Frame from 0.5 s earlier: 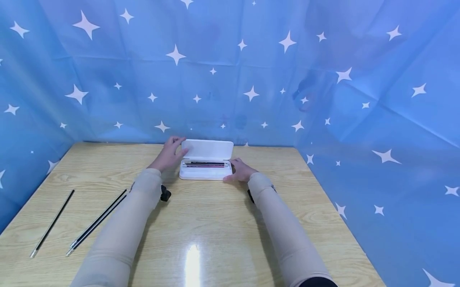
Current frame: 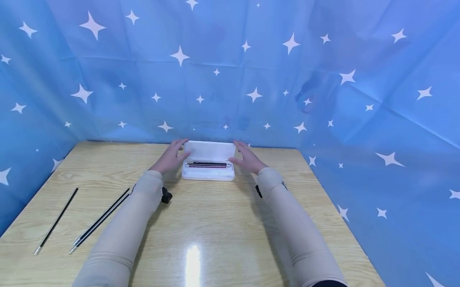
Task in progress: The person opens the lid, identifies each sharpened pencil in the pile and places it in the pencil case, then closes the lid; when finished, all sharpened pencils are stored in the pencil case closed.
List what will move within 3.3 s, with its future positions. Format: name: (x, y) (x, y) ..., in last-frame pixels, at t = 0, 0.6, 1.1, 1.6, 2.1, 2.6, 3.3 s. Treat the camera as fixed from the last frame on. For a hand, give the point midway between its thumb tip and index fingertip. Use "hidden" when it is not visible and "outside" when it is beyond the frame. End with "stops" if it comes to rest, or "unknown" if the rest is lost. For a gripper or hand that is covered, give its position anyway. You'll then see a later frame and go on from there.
left hand: (194, 146) (193, 147) (193, 153) (195, 159) (194, 162) (193, 165) (193, 166)
right hand: (238, 149) (238, 148) (236, 156) (235, 161) (234, 164) stops

